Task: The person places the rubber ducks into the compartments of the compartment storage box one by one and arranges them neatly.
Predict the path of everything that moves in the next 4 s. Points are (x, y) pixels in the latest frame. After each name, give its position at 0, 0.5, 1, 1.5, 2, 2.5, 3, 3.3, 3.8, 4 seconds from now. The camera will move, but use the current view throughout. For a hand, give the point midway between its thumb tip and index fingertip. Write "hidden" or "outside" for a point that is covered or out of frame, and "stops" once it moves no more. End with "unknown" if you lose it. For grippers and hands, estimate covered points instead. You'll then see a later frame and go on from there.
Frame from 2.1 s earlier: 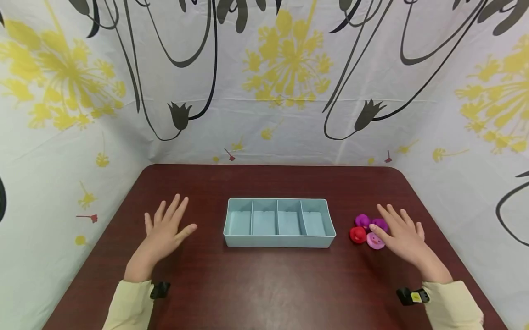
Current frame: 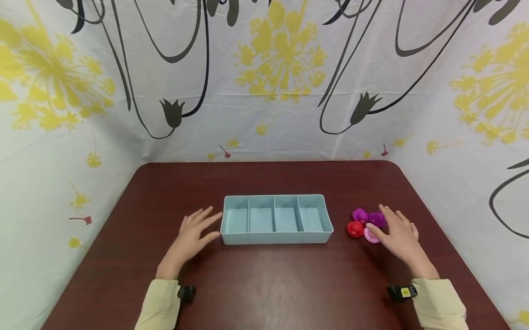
purple rubber duck: (377, 219) (377, 219) (377, 219) (377, 219) (377, 219) (375, 218) (377, 216) (376, 212) (372, 206) (371, 205)

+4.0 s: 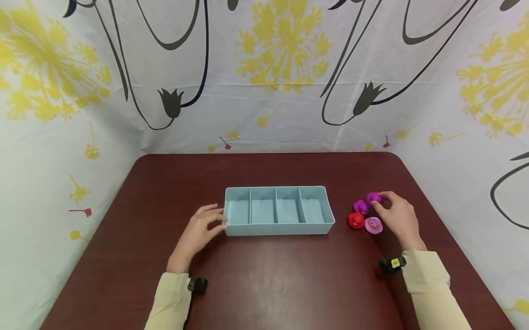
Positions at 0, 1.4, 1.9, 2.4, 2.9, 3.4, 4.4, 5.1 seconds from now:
purple rubber duck: (374, 198) (350, 180) (339, 178) (321, 180) (302, 183) (285, 187) (247, 196) (236, 206)
right hand: (381, 198) (357, 180) (346, 178) (329, 181) (308, 184) (291, 187) (251, 196) (239, 206)

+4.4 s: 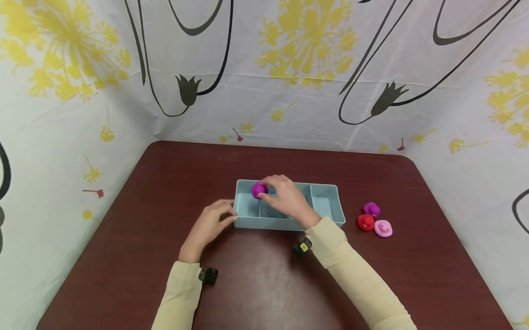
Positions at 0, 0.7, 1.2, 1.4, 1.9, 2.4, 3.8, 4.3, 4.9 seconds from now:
purple rubber duck: (260, 190) (247, 199) (248, 202) stops
right hand: (264, 191) (250, 199) (251, 202) (251, 202) (252, 203) (253, 203) (274, 191) (283, 189) (292, 188)

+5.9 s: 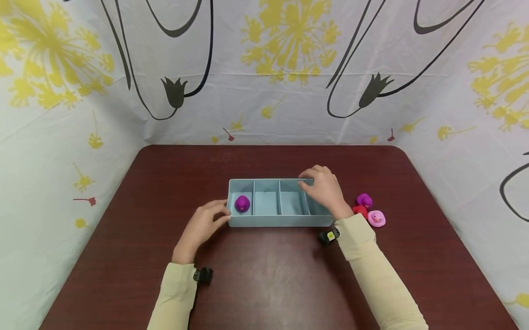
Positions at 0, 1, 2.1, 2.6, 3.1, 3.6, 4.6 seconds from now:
right hand: (304, 181) (334, 179) (373, 192) (374, 198) (372, 201) (367, 210) (365, 203)

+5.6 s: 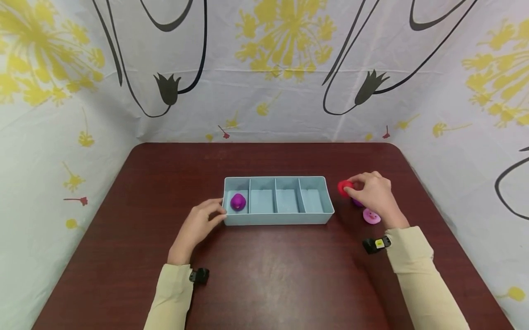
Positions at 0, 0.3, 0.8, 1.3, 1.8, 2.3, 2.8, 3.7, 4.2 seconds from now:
red rubber duck: (345, 188) (340, 187) (330, 185) (323, 185) (313, 184) (303, 184) (291, 183) (271, 187) (264, 194)
right hand: (353, 186) (347, 185) (338, 184) (329, 184) (319, 183) (307, 184) (297, 183) (276, 186) (267, 195)

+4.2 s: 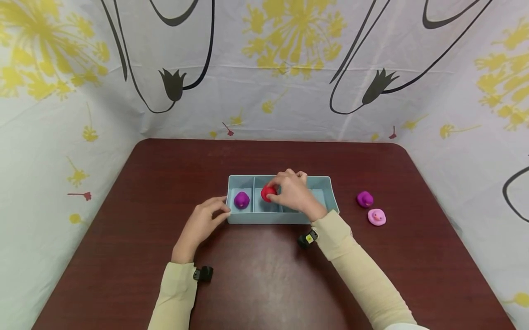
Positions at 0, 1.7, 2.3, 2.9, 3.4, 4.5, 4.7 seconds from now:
right hand: (272, 194) (269, 201) (269, 198) (279, 191) (287, 187) (307, 187) (311, 187)

